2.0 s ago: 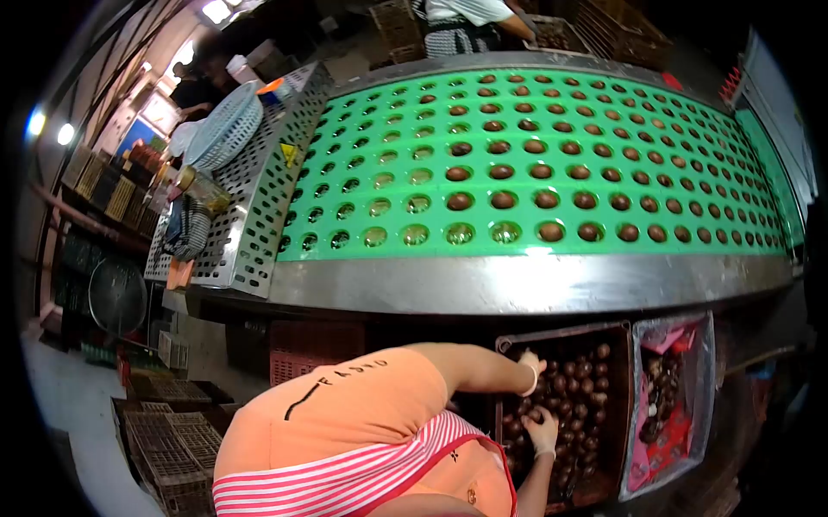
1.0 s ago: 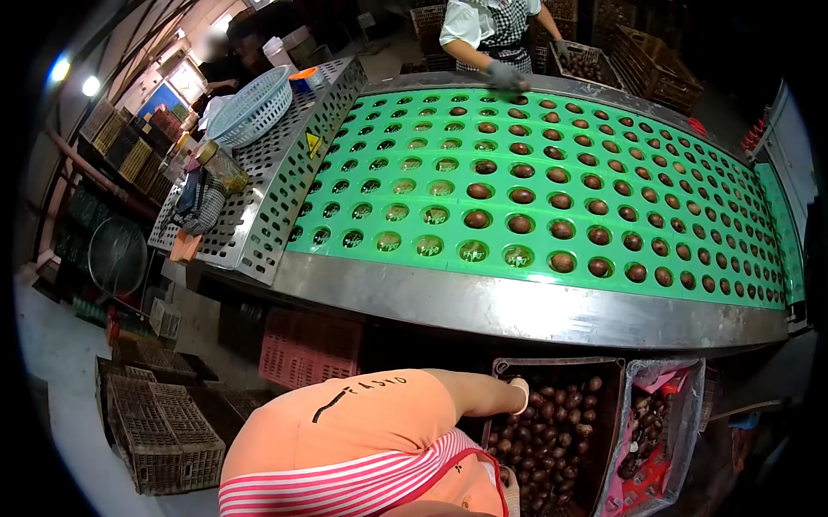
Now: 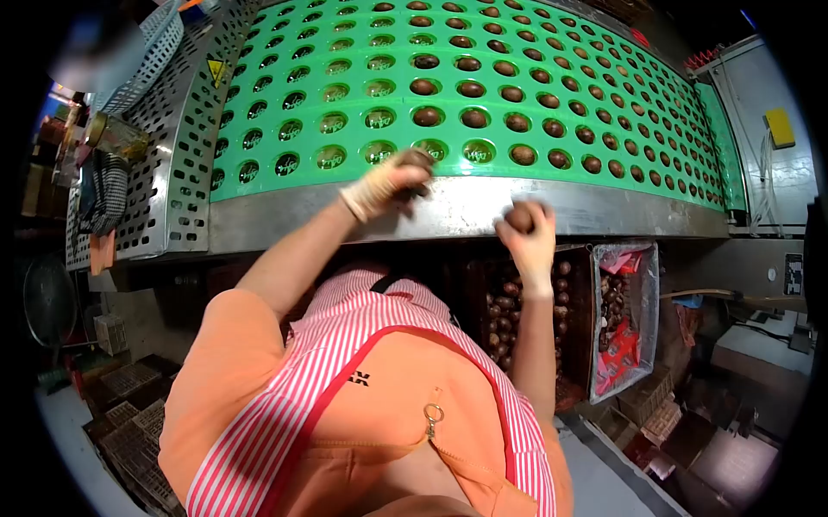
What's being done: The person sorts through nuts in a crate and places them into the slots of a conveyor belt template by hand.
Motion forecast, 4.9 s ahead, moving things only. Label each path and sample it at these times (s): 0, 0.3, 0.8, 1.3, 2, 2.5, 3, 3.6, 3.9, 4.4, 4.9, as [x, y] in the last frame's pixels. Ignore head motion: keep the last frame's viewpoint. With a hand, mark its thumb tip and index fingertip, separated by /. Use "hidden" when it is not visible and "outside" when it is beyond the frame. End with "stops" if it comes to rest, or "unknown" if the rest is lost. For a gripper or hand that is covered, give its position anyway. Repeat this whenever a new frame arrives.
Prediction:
handful of brown nuts: [414, 174] [377, 145] [382, 85] hidden hidden hidden hidden hidden hidden hidden hidden
handful of brown nuts: [521, 218] [439, 146] [473, 113] [370, 71] hidden hidden hidden hidden hidden hidden hidden
handful of brown nuts: hidden hidden hidden hidden hidden hidden hidden hidden [517, 322] [279, 154] [286, 99]
handful of brown nuts: hidden hidden hidden hidden hidden hidden hidden hidden [501, 355] [517, 290] [317, 111]
left hand: [428, 180]/[433, 163] [393, 150]/[391, 145] [389, 85]/[389, 82] [381, 134]/[384, 126] [380, 158]/[389, 153] [504, 322]/[515, 313] [481, 341]/[494, 323] [488, 327]/[486, 314] [520, 330]/[525, 313] [284, 137]/[291, 136] [291, 101]/[287, 90]
right hand: [500, 223]/[516, 204] [445, 158]/[440, 139] [466, 116]/[469, 110] [384, 76]/[370, 61] [408, 190]/[418, 168] [514, 374]/[527, 370] [486, 354]/[501, 342] [484, 383]/[481, 361] [486, 374]/[485, 361] [528, 283]/[532, 259] [303, 97]/[321, 102]

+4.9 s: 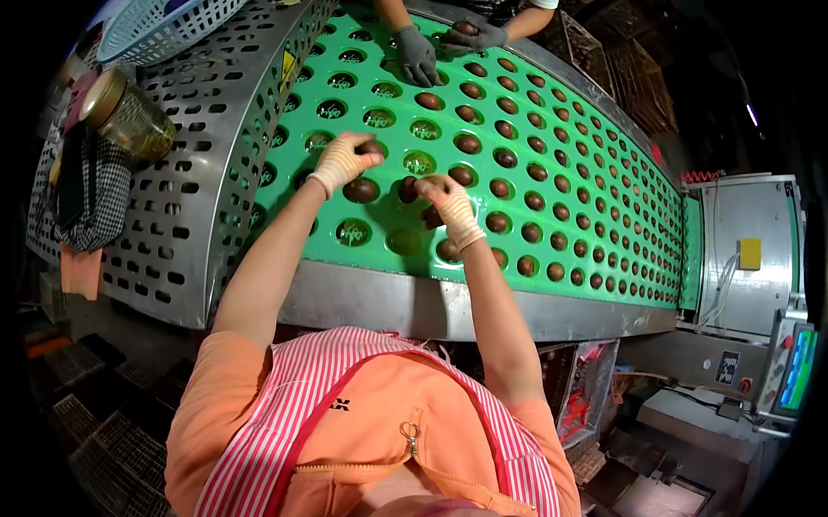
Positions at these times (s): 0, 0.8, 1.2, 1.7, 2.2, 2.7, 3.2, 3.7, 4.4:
left hand: [377, 158]/[370, 137] [385, 143]/[383, 129] [417, 226]/[424, 196] [454, 318]/[468, 291] [517, 390]/[533, 369] [520, 416]/[527, 408] [482, 411]/[492, 404] [475, 415]/[489, 404] [523, 381]/[543, 352]
right hand: [417, 182]/[420, 183] [421, 199]/[422, 174] [433, 251]/[449, 221] [491, 404]/[509, 400] [468, 428]/[484, 413] [475, 442]/[491, 421] [491, 433]/[501, 427] [491, 424]/[499, 423] [549, 389]/[536, 385]

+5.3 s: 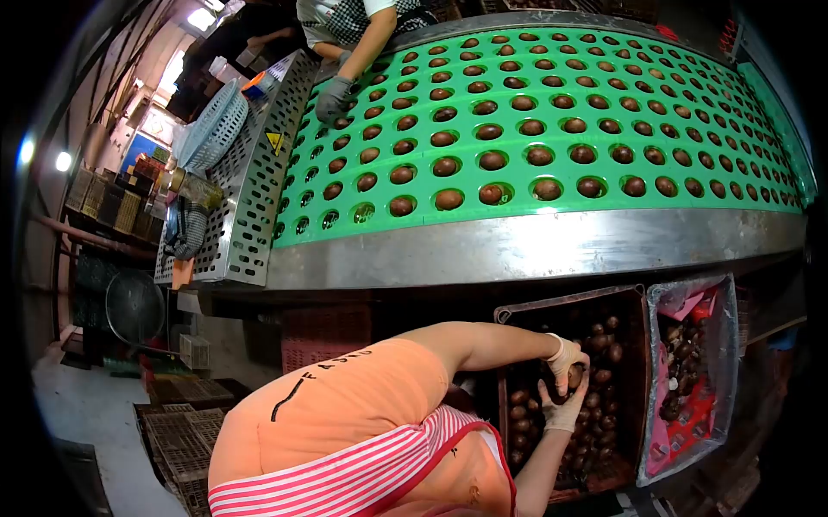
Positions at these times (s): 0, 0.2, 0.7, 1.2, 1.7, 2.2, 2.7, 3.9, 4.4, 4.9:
double handful of brown nuts: [573, 376] [563, 388] [579, 378] [313, 193] [291, 185] [273, 219] [302, 223] hidden hidden hidden
left hand: [557, 394]/[584, 366] [548, 407]/[578, 377] [543, 398]/[599, 361] [318, 214]/[319, 170] [288, 183]/[286, 179] [274, 215]/[281, 210] [306, 230]/[303, 215] [311, 157]/[312, 142] [329, 158]/[321, 142] [363, 235]/[368, 205]
right hand: [587, 372]/[577, 365] [576, 383]/[569, 375] [602, 367]/[587, 352] [301, 174]/[312, 182] [286, 171]/[287, 176] [309, 160]/[315, 150] [326, 224]/[312, 207] [421, 237]/[419, 221] [409, 236]/[411, 223] [404, 238]/[404, 226]

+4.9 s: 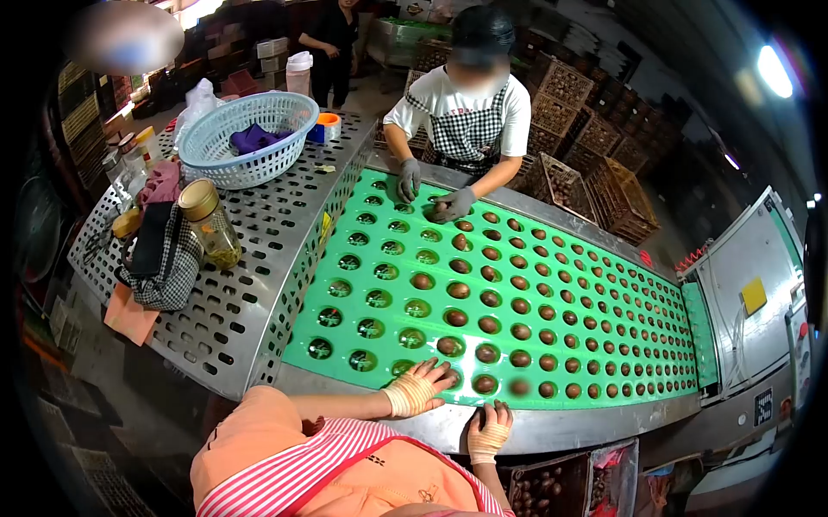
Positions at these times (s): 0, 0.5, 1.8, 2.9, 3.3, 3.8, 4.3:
brown plastic crate of nuts: [546, 486] [546, 486] outside [548, 515] stops
handful of brown nuts: hidden hidden hidden hidden hidden [586, 488] [528, 363]
handful of brown nuts: hidden hidden hidden hidden outside outside [582, 387]
left hand: [439, 403]/[454, 376] [437, 399]/[450, 376] [573, 470]/[581, 461] [512, 506]/[518, 495] [510, 502]/[515, 494] [600, 488]/[600, 482] [541, 365]/[534, 353]
right hand: [479, 415]/[486, 406] [475, 412]/[481, 405] [521, 514]/[525, 512] outside outside outside [588, 375]/[581, 371]

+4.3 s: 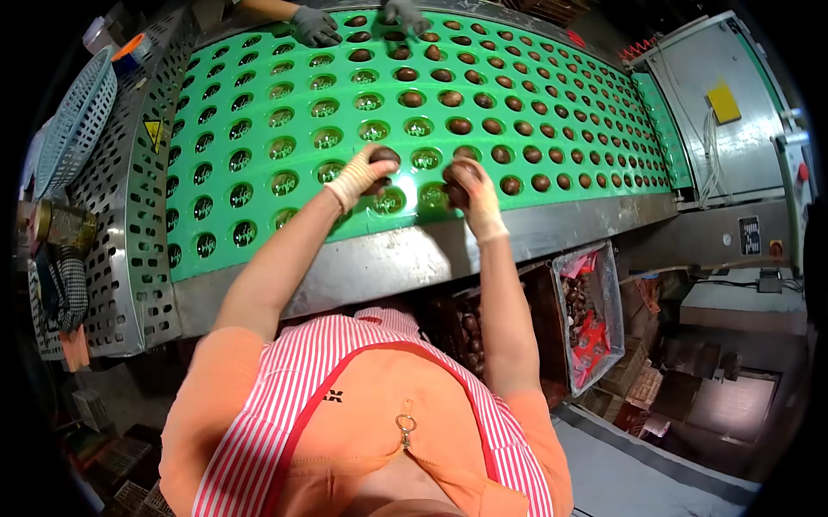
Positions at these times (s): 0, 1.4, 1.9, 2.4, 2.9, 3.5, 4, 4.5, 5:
handful of brown nuts: [458, 184] [426, 154] hidden hidden hidden hidden hidden hidden hidden
left hand: [397, 167]/[391, 154] [392, 167]/[392, 157] [393, 113]/[403, 106] [354, 103]/[363, 88] [509, 257]/[515, 243] [455, 345]/[483, 331] [475, 373]/[492, 347] [481, 372]/[488, 346] [498, 373]/[492, 341]
right hand: [457, 167]/[454, 162] [422, 176]/[427, 156] [503, 333]/[511, 321] [518, 407]/[521, 406] [504, 368]/[512, 371] [502, 365]/[498, 363] [504, 365]/[485, 364] [507, 353]/[486, 349] [504, 354]/[483, 352]

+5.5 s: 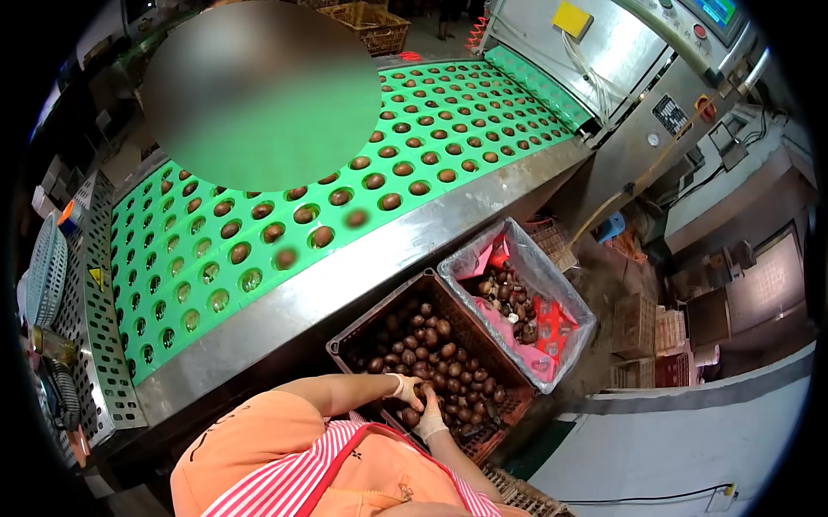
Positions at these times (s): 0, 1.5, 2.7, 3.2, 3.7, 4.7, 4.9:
double handful of brown nuts: [415, 405] [180, 303] hidden hidden hidden hidden hidden
left hand: [422, 413]/[422, 379] [178, 304]/[177, 286] [202, 257]/[201, 242] [178, 288]/[179, 279] [165, 267]/[166, 259] [184, 262]/[176, 246] [207, 256]/[193, 232]
right hand: [427, 383]/[413, 388] [163, 292]/[170, 288] [218, 268]/[219, 251] [258, 294]/[254, 276] [261, 299]/[259, 283] [260, 299]/[259, 284] [277, 333]/[279, 318]

